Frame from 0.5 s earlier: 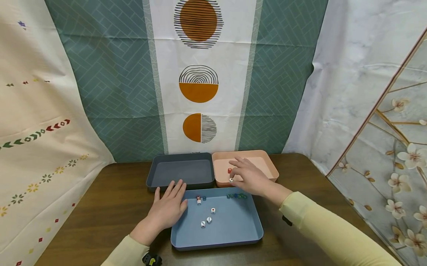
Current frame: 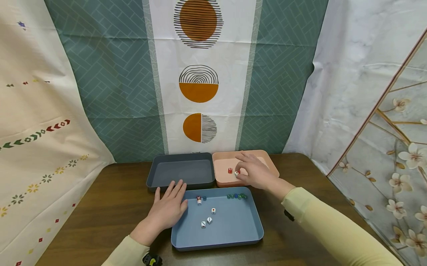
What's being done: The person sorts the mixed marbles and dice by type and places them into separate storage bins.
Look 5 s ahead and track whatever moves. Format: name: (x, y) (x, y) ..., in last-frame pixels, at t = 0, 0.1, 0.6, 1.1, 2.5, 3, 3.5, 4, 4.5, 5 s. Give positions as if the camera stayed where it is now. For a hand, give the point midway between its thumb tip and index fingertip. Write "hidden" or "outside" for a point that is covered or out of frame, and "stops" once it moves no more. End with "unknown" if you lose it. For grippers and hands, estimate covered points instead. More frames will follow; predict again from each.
white die: (236, 173) (238, 171) (241, 167) (245, 164) (248, 163) (244, 170) stops
right hand: (236, 176) (237, 175) (241, 170) (244, 167) (247, 166) (247, 164) (247, 166) (244, 170) (237, 177) (232, 182)

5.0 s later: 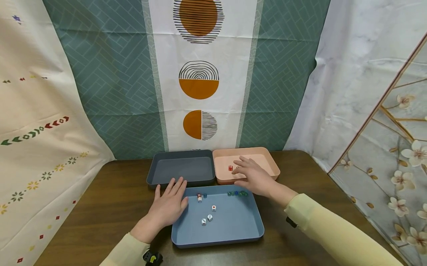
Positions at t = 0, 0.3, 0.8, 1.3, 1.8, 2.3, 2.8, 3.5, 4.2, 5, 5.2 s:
white die: (213, 208) (213, 208) (213, 208) (213, 208) (213, 208) (213, 208) (214, 209) (218, 204) (222, 199) (239, 179) (243, 175)
right hand: (233, 180) (229, 183) (218, 193) (213, 201) (211, 209) stops

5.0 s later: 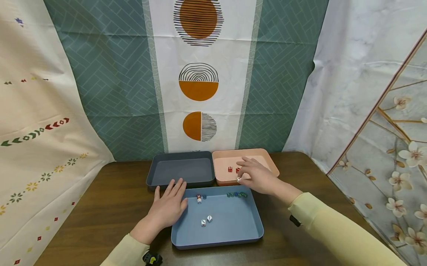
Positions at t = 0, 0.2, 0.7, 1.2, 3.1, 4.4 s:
white die: (239, 180) (243, 176) (248, 169) (251, 166) (254, 170) (254, 170)
right hand: (238, 182) (241, 178) (247, 172) (251, 169) (253, 166) (234, 175)

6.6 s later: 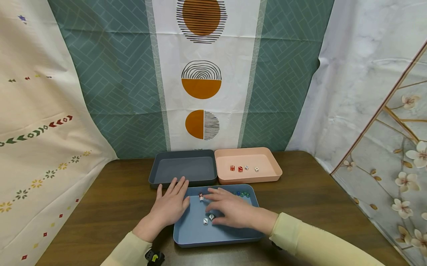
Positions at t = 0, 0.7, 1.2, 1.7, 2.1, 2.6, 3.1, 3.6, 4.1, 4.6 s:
white die: (211, 217) (211, 217) (213, 217) (214, 211) (221, 198) (232, 186) (238, 179) (247, 171) (251, 168) (251, 167)
right hand: (207, 219) (208, 222) (210, 221) (211, 214) (219, 202) (231, 189) (238, 182) (246, 174) (250, 171) (250, 169)

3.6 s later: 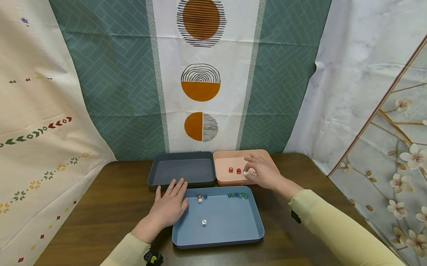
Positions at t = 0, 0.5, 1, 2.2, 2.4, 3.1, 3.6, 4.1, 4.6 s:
right hand: (244, 176) (248, 172) (248, 171) (250, 170) (247, 171) (234, 178) (222, 183) (212, 188) (205, 194)

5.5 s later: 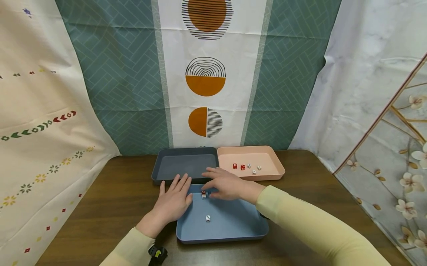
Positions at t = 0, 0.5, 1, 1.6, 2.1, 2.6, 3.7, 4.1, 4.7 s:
red die: (204, 193) (204, 193) (206, 195) (213, 199) (214, 198) (216, 194) (238, 173) (244, 167) (253, 162)
right hand: (205, 194) (205, 196) (207, 198) (210, 201) (212, 202) (215, 197) (237, 175) (243, 169) (253, 164)

